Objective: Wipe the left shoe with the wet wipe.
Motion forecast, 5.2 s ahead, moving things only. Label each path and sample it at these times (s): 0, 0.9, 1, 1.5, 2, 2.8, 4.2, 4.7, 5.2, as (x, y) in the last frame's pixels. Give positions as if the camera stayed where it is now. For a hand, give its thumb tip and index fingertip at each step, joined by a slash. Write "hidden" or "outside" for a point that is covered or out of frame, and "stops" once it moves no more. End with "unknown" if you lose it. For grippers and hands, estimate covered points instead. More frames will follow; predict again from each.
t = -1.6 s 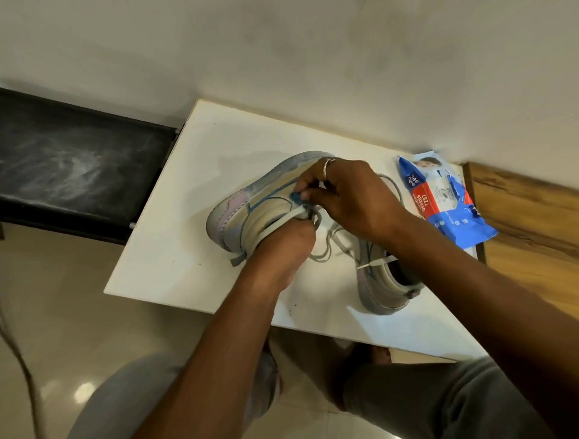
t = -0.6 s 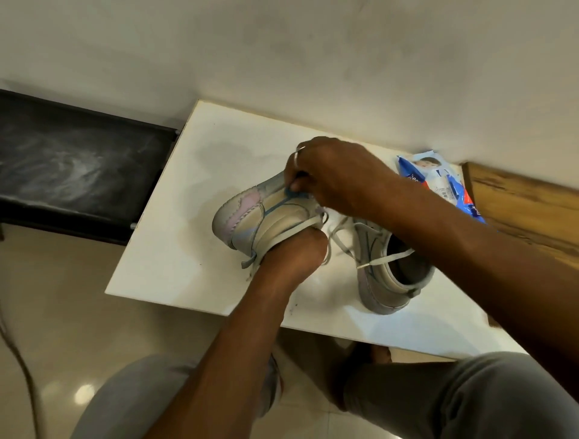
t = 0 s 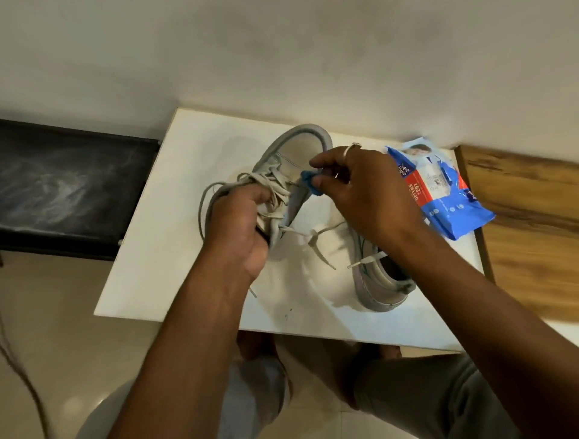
grey sneaker with blue trim: (267, 186) (274, 174) (273, 175) (272, 205) (268, 211) stops
small blue wet wipe: (311, 181) (278, 174) (272, 191) (271, 188) (257, 198) (269, 232) (267, 198) (264, 192) (272, 192)
left hand: (273, 195)/(276, 187) (267, 212)/(282, 170) (265, 214)/(280, 168) (253, 213)/(279, 186) (251, 211)/(273, 179) (249, 207)/(270, 180) (251, 201)/(273, 178) (251, 202)/(273, 179) (256, 201)/(279, 179)
right hand: (315, 174)/(311, 159) (292, 171)/(283, 160) (283, 186)/(271, 178) (280, 189)/(271, 178) (266, 192)/(259, 186) (278, 228)/(270, 222) (285, 192)/(264, 189) (280, 191)/(264, 185) (284, 190)/(270, 183)

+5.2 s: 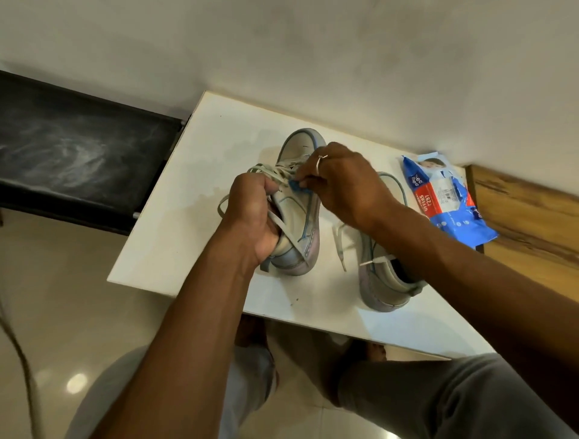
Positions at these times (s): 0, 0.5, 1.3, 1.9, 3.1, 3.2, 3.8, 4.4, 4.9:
small blue wet wipe: (296, 186) (295, 198) (293, 221) (290, 204) (297, 210) (302, 213) (298, 204) (308, 166) (310, 164)
left hand: (282, 192)/(307, 174) (281, 193)/(307, 172) (279, 192)/(305, 171) (280, 194)/(307, 169) (283, 192)/(307, 173) (285, 191)/(310, 173) (290, 214)/(305, 184) (308, 197)/(303, 181) (305, 198)/(298, 181)
right hand: (307, 185)/(295, 176) (304, 195)/(291, 188) (294, 219)/(287, 220) (299, 199)/(294, 190) (302, 211)/(298, 204) (307, 214)/(303, 207) (305, 207)/(293, 196) (313, 165)/(306, 160) (318, 162)/(312, 160)

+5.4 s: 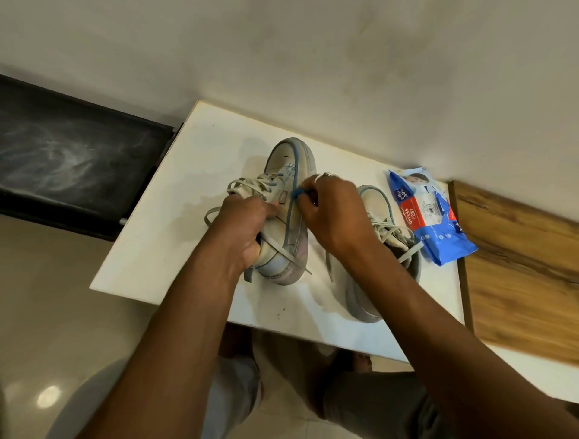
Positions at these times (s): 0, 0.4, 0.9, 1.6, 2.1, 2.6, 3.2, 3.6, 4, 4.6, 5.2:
grey sneaker with blue trim: (281, 210) (279, 208) (281, 209) (284, 211) (287, 210) (288, 212) (279, 216) (276, 218) stops
small blue wet wipe: (298, 193) (291, 221) (290, 235) (299, 194) (302, 149) (301, 148) (302, 159) (279, 158) (264, 169) (277, 163) (269, 182)
left hand: (280, 210)/(282, 194) (276, 206)/(278, 194) (277, 207)/(278, 196) (284, 209)/(285, 194) (287, 207)/(279, 192) (288, 207)/(279, 193) (300, 226)/(291, 198) (309, 228)/(302, 215) (309, 223)/(301, 215) (311, 224)/(305, 220) (312, 225)/(308, 221)
right hand: (303, 193)/(296, 191) (299, 221)/(292, 219) (296, 236)/(291, 233) (300, 193)/(298, 191) (309, 148)/(304, 149) (310, 146)/(307, 146) (310, 156)/(306, 159) (282, 155)/(278, 154) (267, 169)/(264, 169) (280, 161)/(273, 164) (274, 175)/(267, 177)

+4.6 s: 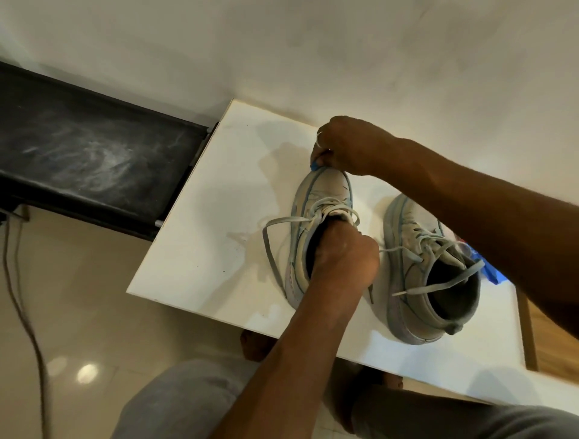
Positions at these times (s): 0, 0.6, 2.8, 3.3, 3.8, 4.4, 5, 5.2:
small blue wet wipe: (315, 167) (307, 187) (323, 164) (324, 163) (316, 172) (323, 166) (350, 171) (351, 171)
right hand: (318, 164)/(310, 167) (313, 179)/(305, 181) (334, 156)/(322, 157) (335, 158)/(326, 157) (327, 163)/(312, 165) (332, 159)/(320, 157) (348, 165)/(358, 168) (350, 171)/(360, 176)

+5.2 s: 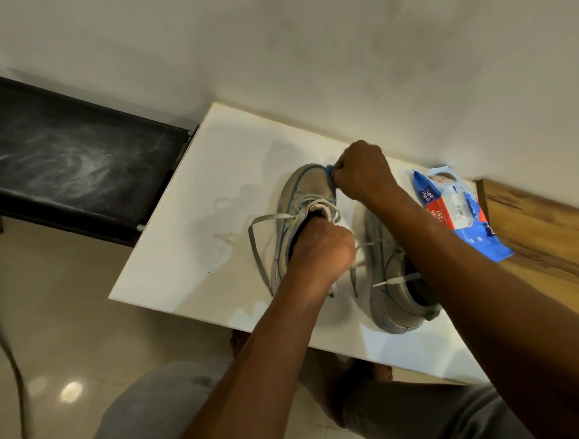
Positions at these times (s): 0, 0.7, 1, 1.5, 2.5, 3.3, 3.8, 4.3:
grey sneaker with blue trim: (302, 224) (290, 231) (295, 233) (295, 234) (291, 235) (299, 224) stops
small blue wet wipe: (330, 170) (300, 177) (301, 196) (302, 194) (294, 203) (288, 212) (293, 232) (292, 223)
left hand: (328, 249)/(332, 251) (285, 235)/(301, 221) (291, 238)/(303, 216) (292, 240)/(308, 219) (290, 231)/(302, 214) (271, 249)/(310, 225) (274, 248)/(308, 209) (281, 247)/(313, 211)
right hand: (329, 170)/(339, 175) (313, 176)/(301, 169) (307, 201)/(305, 199) (310, 195)/(303, 188) (307, 211)/(291, 205) (301, 209)/(292, 202) (303, 231)/(297, 223) (299, 226)/(298, 223)

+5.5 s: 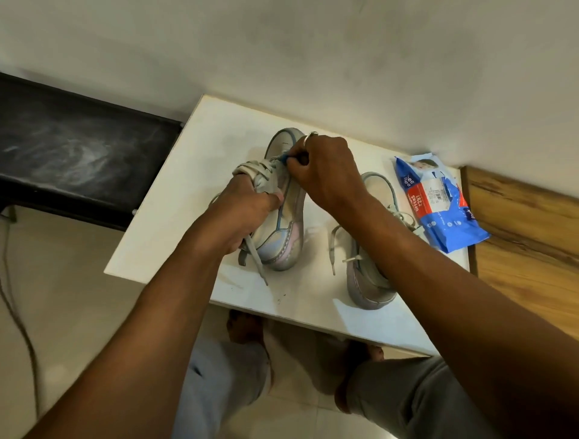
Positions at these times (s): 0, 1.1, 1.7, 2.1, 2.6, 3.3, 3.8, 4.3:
small blue wet wipe: (284, 158) (280, 159) (285, 153) (277, 171) (272, 168) (272, 172) (278, 179) (269, 219)
left hand: (287, 190)/(273, 178) (284, 191)/(271, 178) (280, 190)/(267, 180) (283, 189)/(272, 180) (284, 193)/(273, 181) (286, 193)/(273, 180) (274, 193)/(273, 181) (268, 192)/(274, 182)
right hand: (292, 155)/(288, 154) (288, 159)/(283, 159) (293, 149)/(280, 133) (283, 173)/(271, 166) (279, 169)/(270, 163) (280, 171)/(273, 166) (285, 178)/(277, 172) (275, 216)/(267, 209)

